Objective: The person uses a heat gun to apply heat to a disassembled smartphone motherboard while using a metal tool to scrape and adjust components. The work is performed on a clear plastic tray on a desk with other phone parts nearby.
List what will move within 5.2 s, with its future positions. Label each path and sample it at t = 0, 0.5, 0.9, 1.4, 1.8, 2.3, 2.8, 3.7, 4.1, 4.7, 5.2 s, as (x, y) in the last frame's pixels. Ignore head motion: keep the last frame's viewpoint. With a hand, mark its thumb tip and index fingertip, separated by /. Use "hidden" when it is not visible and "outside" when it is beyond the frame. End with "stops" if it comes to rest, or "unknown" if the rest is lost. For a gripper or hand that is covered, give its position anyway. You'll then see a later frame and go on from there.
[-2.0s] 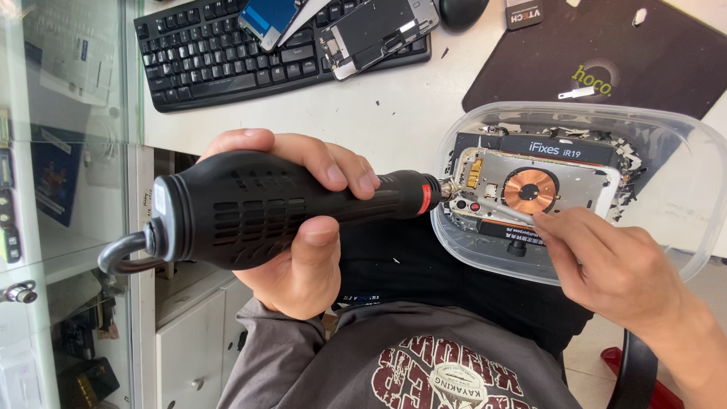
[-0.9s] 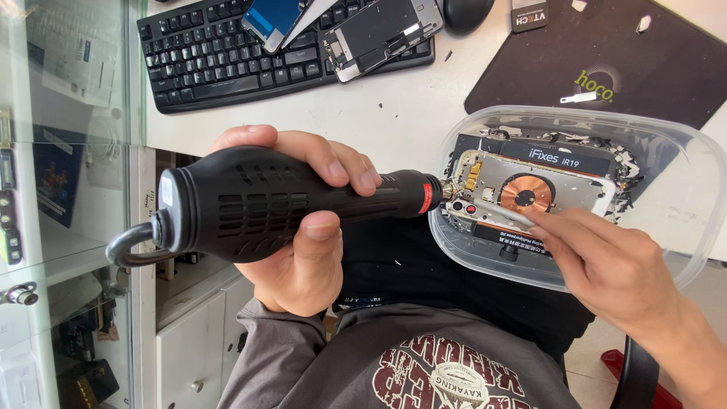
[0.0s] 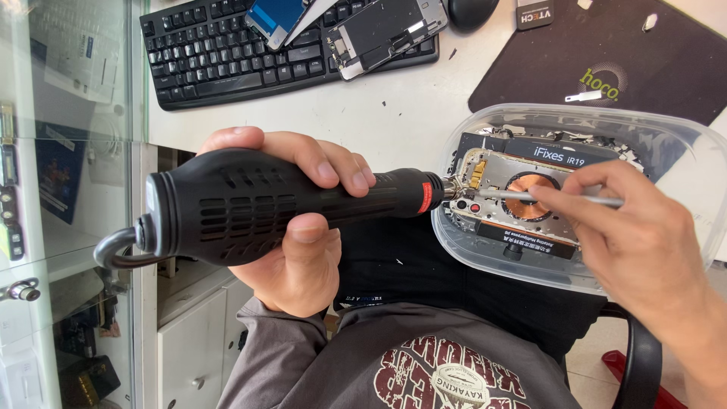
thin silver scraper knife: (541, 197) (538, 201) (541, 199) (539, 198) (533, 213) (539, 204) (539, 204) (533, 210) (534, 209) (534, 215) (533, 217)
left hand: (310, 214)/(254, 143) (302, 211)/(245, 139) (312, 211)/(251, 135) (314, 208)/(254, 137) (308, 206)/(248, 135) (307, 208)/(248, 133) (310, 210)/(249, 135) (308, 203)/(249, 133) (308, 201)/(250, 132) (303, 204)/(243, 133) (302, 204)/(243, 134)
right hand: (565, 211)/(538, 186) (576, 211)/(542, 189) (580, 205)/(550, 187) (574, 204)/(543, 186) (574, 223)/(538, 202) (580, 211)/(545, 189) (575, 210)/(550, 191) (573, 226)/(543, 203) (557, 215)/(544, 199) (560, 226)/(542, 203) (553, 234)/(541, 210)

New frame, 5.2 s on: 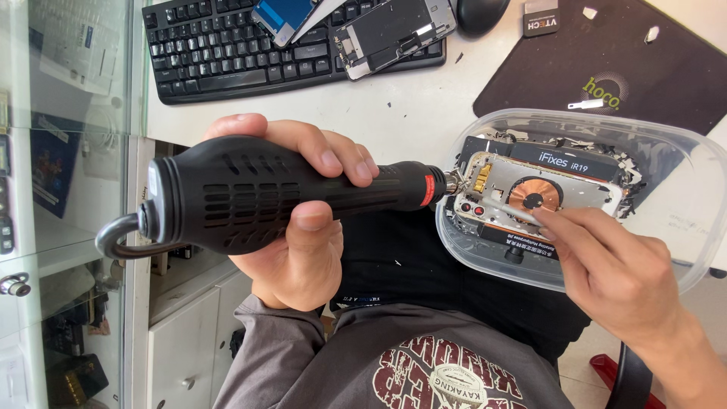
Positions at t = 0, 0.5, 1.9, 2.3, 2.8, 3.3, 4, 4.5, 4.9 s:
thin silver scraper knife: (535, 219) (536, 217) (544, 210) (534, 222) (536, 218) (539, 202) (512, 157) (482, 154) (471, 158)
right hand: (554, 236)/(544, 212) (562, 233)/(547, 210) (559, 220)/(550, 203) (547, 234)/(540, 215) (553, 230)/(547, 214) (572, 216)/(542, 194) (549, 146)/(510, 143) (507, 123)/(488, 133) (488, 133)/(466, 138)

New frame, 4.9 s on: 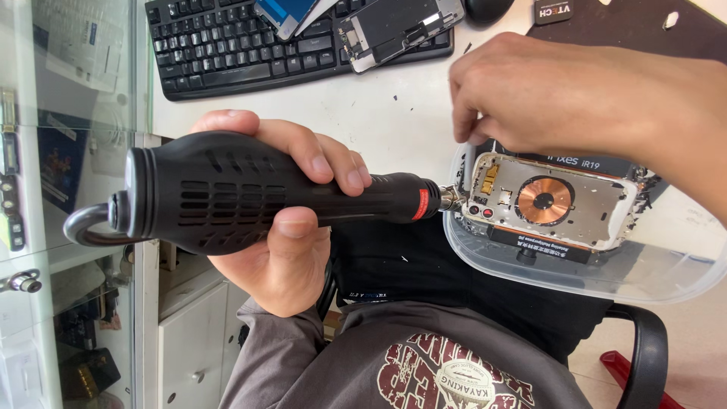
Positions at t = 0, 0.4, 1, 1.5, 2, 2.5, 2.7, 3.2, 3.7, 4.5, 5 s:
black heat gun: (276, 194) (270, 196) (272, 195) (272, 198) (274, 200) (276, 196) (273, 198) (274, 197) (283, 201) (286, 208) (294, 213)
thin silver scraper knife: (470, 153) (480, 144) (489, 145) (466, 147) (493, 149) (541, 168) (542, 166) (494, 189) (579, 258) (649, 218) (703, 268)
left hand: (299, 202)/(247, 126) (294, 205)/(238, 128) (293, 204)/(241, 128) (293, 206)/(241, 134) (293, 207)/(242, 132) (296, 208)/(243, 133) (294, 211)/(238, 134) (294, 209)/(241, 132) (304, 217)/(248, 134) (256, 226)/(224, 147) (275, 229)/(231, 149)
right hand: (487, 128)/(465, 133) (492, 144)/(480, 125) (498, 118)/(471, 69) (455, 136)/(435, 112) (491, 131)/(478, 104) (560, 152)/(551, 114) (561, 151)/(549, 118) (514, 186)/(487, 155) (616, 272)/(624, 266) (645, 235)/(647, 243) (724, 305)/(720, 319)

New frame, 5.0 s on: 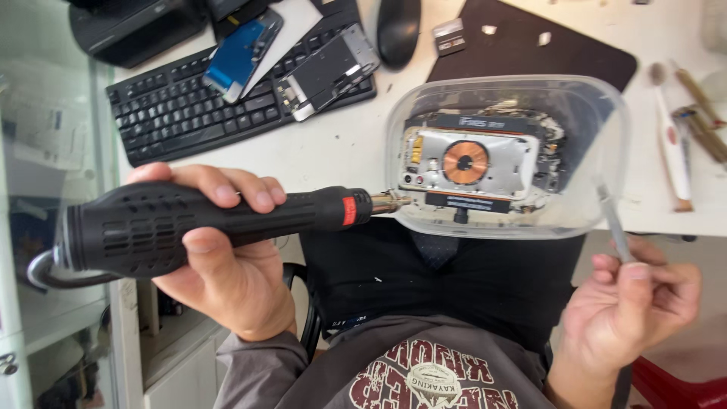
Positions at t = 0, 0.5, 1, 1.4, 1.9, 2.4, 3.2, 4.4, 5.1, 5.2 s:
black heat gun: (222, 223) (227, 210) (234, 215) (232, 216) (231, 221) (230, 224) (219, 212) (212, 214) (218, 213) (219, 212)
thin silver scraper knife: (617, 233) (597, 258) (561, 277) (556, 284) (521, 313) (453, 383) (471, 210) (467, 203) stops
left hand: (197, 231)/(170, 182) (215, 220)/(184, 180) (217, 222)/(187, 184) (212, 226)/(186, 184) (210, 227)/(179, 180) (198, 238)/(170, 183) (204, 238)/(160, 173) (202, 230)/(168, 174) (210, 228)/(171, 170) (212, 227)/(173, 171)
right hand: (640, 263)/(642, 276) (603, 267)/(587, 250) (582, 273)/(550, 248) (569, 267)/(552, 267) (528, 300)/(513, 306) (460, 387)/(444, 364) (486, 221)/(478, 204) (481, 216)/(466, 199) (482, 222)/(471, 207) (481, 222)/(471, 207)

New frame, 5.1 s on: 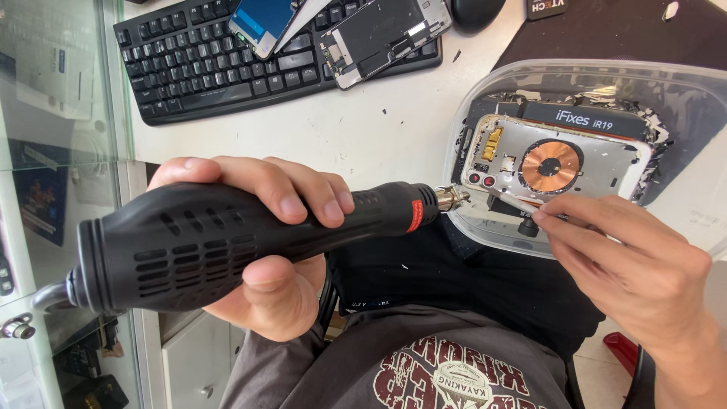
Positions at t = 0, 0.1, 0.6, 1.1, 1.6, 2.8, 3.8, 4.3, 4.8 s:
thin silver scraper knife: (536, 211) (536, 210) (539, 214) (535, 218) (526, 213) (526, 227) (515, 225) (513, 226) (524, 219)
right hand: (556, 230)/(549, 213) (555, 230)/(548, 214) (560, 238)/(553, 219) (551, 238)/(545, 223) (542, 231)/(537, 216) (535, 249)/(535, 235) (529, 247)/(532, 235) (522, 244)/(525, 232) (527, 242)/(530, 229)

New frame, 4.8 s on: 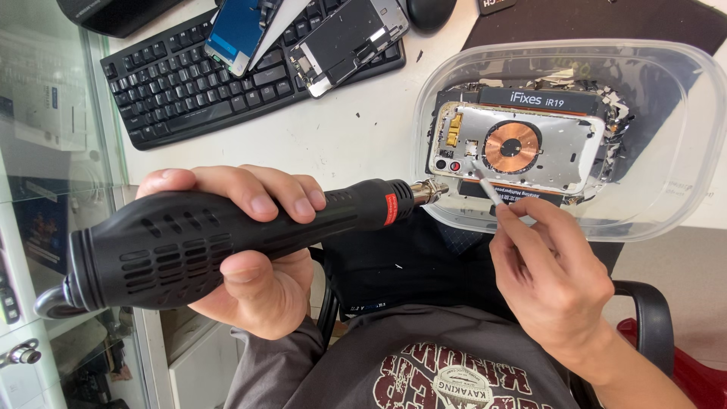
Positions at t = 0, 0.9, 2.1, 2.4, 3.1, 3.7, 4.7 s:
black heat gun: (248, 233) (264, 224) (273, 218) (274, 220) (262, 218) (222, 217) (235, 222)
thin silver scraper knife: (500, 204) (499, 205) (511, 202) (516, 201) (528, 199) (520, 165) (464, 193)
left hand: (237, 256)/(184, 183) (232, 254)/(192, 192) (227, 256)/(188, 186) (219, 257)/(190, 187) (210, 254)/(173, 186) (205, 267)/(152, 193) (218, 267)/(135, 201)
right hand: (505, 226)/(505, 213) (508, 229)/(504, 211) (513, 233)/(517, 210) (517, 231)/(522, 207) (536, 216)/(540, 201) (553, 189)/(531, 159) (476, 212)/(472, 195)

